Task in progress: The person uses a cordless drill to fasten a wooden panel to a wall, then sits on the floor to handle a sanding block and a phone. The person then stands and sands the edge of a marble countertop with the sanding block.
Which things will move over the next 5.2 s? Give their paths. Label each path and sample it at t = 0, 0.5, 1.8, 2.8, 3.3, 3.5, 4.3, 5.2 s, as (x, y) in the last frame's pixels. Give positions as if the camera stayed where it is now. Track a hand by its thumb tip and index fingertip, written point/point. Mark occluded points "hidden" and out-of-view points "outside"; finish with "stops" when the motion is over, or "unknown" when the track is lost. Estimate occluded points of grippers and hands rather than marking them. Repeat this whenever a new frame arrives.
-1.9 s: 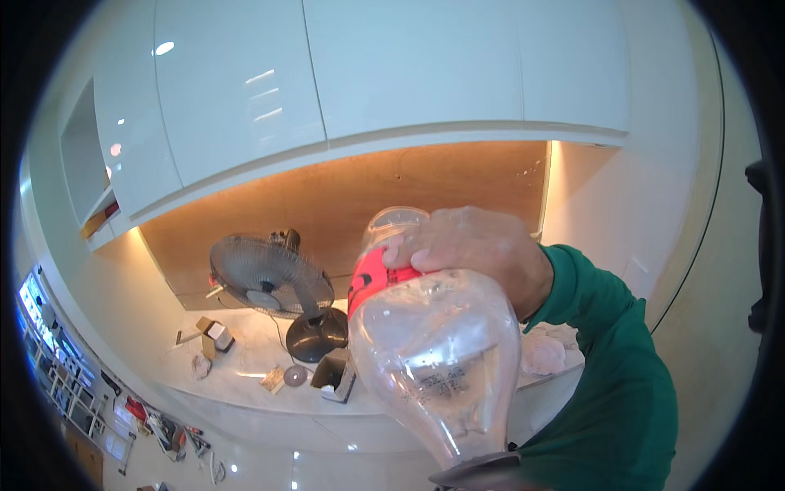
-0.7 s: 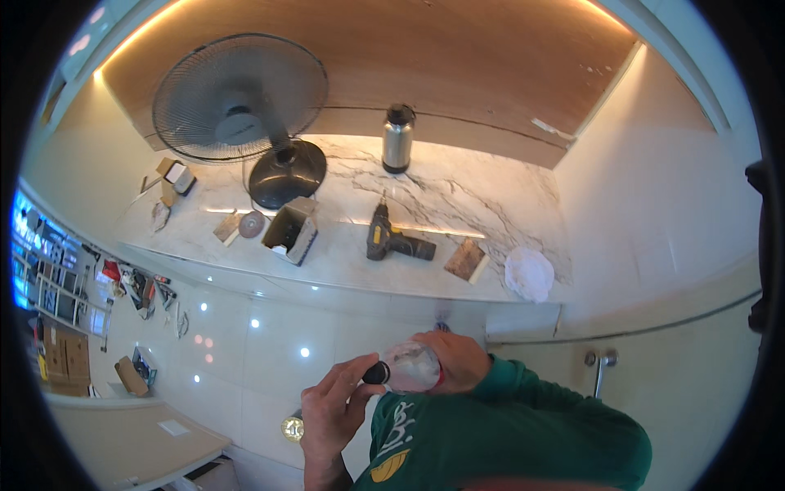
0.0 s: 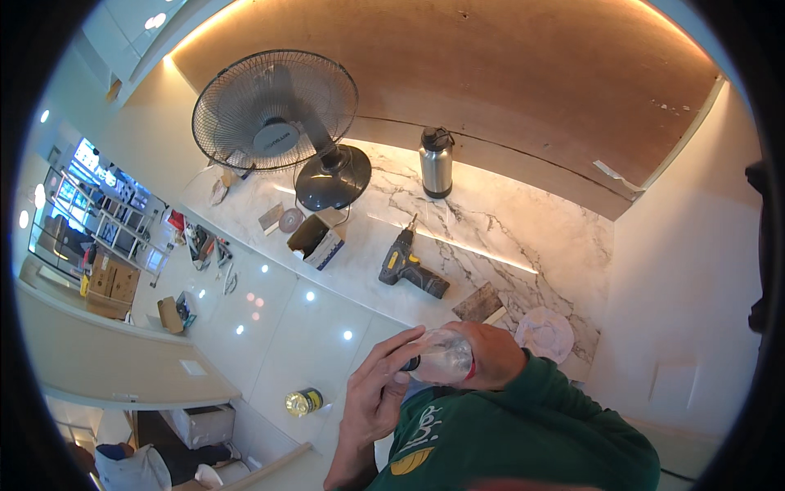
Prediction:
clear plastic bottle with red label: (446, 357) (472, 350) (493, 355) (485, 362) (484, 349) (479, 351) (463, 183) (465, 192)
black bottle cap: (410, 362) (402, 374) (412, 385) (490, 363) (482, 343) (504, 343) (465, 151) (467, 146)
gray and yellow cordless drill: (401, 261) (401, 261) (401, 261) (401, 261) (401, 261) (401, 261) (401, 261) (506, 350)
left hand: (414, 368)/(419, 349) (468, 361)/(449, 324) (474, 363)/(478, 337) (418, 340)/(393, 315) (458, 363)/(447, 342) (471, 362)/(451, 345) (383, 426)/(378, 421) (339, 346)/(338, 346)
right hand: (448, 382)/(448, 329) (465, 378)/(463, 342) (480, 380)/(475, 327) (480, 385)/(479, 334) (478, 374)/(479, 326) (476, 370)/(476, 326) (451, 195)/(476, 170) (473, 357)/(486, 337)

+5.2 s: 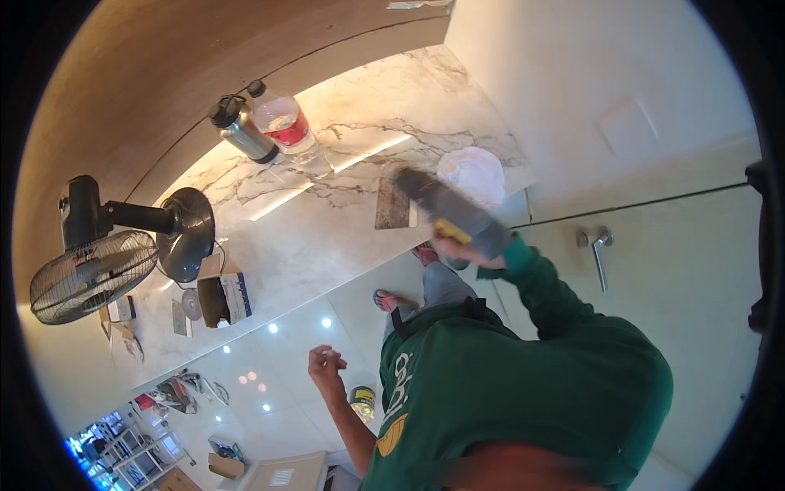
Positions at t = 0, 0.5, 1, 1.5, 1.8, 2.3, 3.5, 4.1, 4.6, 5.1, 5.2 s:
gray and yellow cordless drill: (456, 218) (560, 186) (594, 158) (579, 170) (496, 228) (490, 227) (523, 250) (512, 161) (477, 90) (465, 75) (465, 74)
round white cloth: (471, 177) (471, 177) (450, 172) (429, 150) stops
small black screw: hidden hidden hidden hidden hidden (411, 248) (437, 164) (449, 85) (441, 49) (437, 41) (437, 42)
left hand: (330, 352)/(330, 353) (398, 278)/(399, 278) (456, 181)/(454, 182) (428, 185)/(428, 190) (430, 225)/(425, 227) (417, 243)/(418, 236) (427, 163)/(438, 157) (447, 86)/(454, 87) (441, 48)/(444, 52) (436, 41)/(442, 44) (437, 42)/(441, 44)
right hand: (434, 250)/(428, 224) (543, 199)/(534, 191) (576, 175)/(566, 165) (559, 189)/(545, 180) (497, 251)/(492, 235) (479, 254)/(473, 232) (499, 267)/(484, 250) (491, 168)/(480, 158) (461, 93)/(455, 88) (449, 79)/(445, 75) (450, 78)/(445, 75)

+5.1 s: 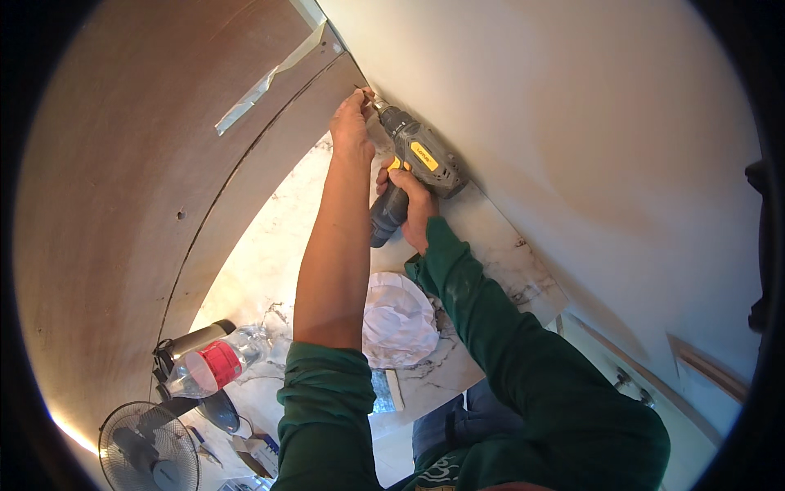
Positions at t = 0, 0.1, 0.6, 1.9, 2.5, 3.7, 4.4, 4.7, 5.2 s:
left hand: (359, 89)/(370, 89) (360, 90)/(370, 89) (357, 82)/(369, 80) (355, 86)/(368, 84) (349, 84)/(362, 82) (332, 108)/(348, 115) (291, 137)/(319, 156) stops

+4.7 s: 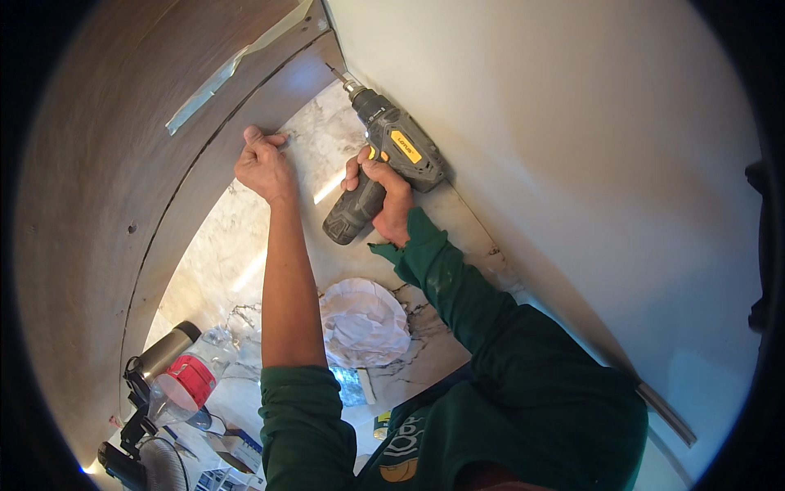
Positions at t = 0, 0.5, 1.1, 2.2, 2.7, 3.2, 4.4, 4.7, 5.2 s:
gray and yellow cordless drill: (397, 149) (396, 149) (394, 147) (378, 138) (387, 135) (392, 137) stops
left hand: (251, 123)/(281, 143) (252, 124)/(283, 143) (259, 127)/(278, 142) (648, 399)/(620, 392) (318, 252)/(295, 243) (305, 239)/(287, 229) stops
right hand: (367, 166)/(364, 158) (366, 164)/(361, 156) (365, 164)/(344, 144) (357, 147)/(342, 137) (357, 143)/(346, 136) (377, 133)/(364, 127) (366, 143)/(360, 139) stops

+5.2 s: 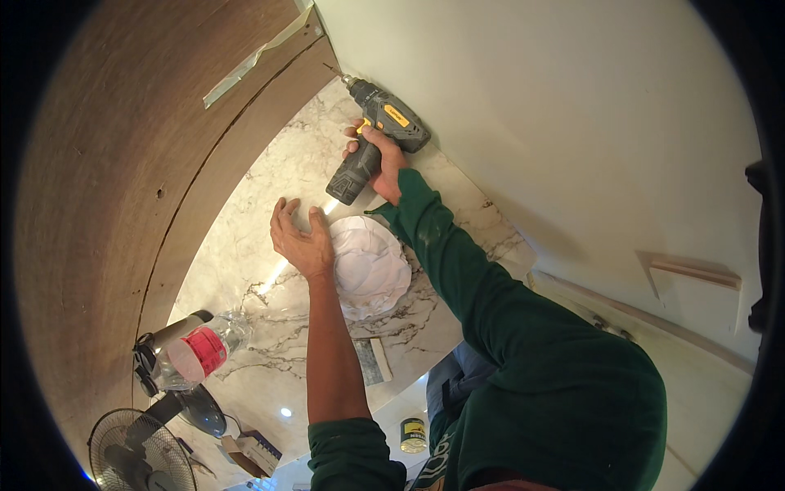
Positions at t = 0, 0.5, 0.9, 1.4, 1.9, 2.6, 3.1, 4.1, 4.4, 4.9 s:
left hand: (315, 211)/(297, 203) (316, 213)/(297, 202) (318, 213)/(297, 200) (317, 210)/(297, 197) (315, 210)/(298, 197) (316, 208)/(297, 197) (319, 204)/(299, 192) (319, 197)/(299, 184) stops

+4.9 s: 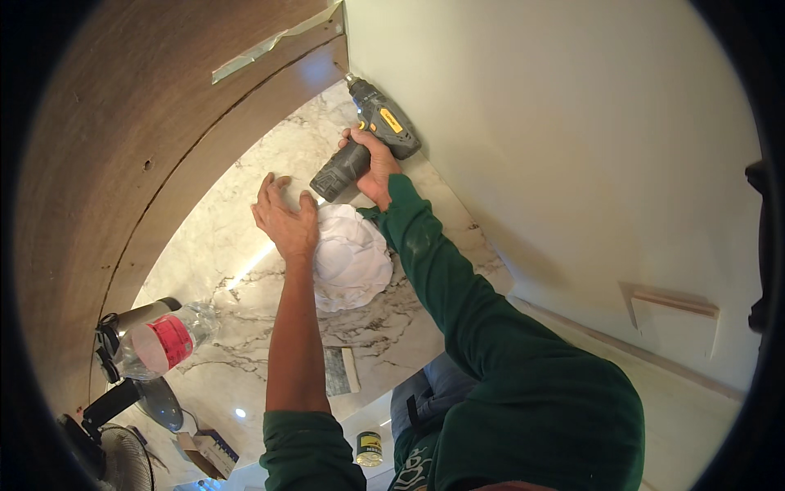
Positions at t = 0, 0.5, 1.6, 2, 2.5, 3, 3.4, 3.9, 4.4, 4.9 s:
gray and yellow cordless drill: (381, 124) (384, 125) (387, 134) (388, 132) (389, 133) (384, 136) (388, 133) (387, 134) (383, 136) (389, 146)
left hand: (305, 195)/(287, 180) (303, 194)/(286, 179) (301, 167)/(291, 158) (330, 66)/(343, 66) (331, 66)/(345, 67) (351, 82)/(371, 103) (372, 91)/(372, 115) (368, 90)/(370, 116) (362, 90)/(364, 116) (311, 79)/(346, 83)
right hand: (353, 132)/(353, 125) (357, 130)/(358, 126) (357, 146)/(355, 134) (362, 148)/(359, 139) (361, 148)/(356, 137) (357, 142)/(348, 140) (369, 147)/(361, 148) (363, 139)/(355, 136) (353, 146)/(350, 141) (361, 153)/(356, 145)

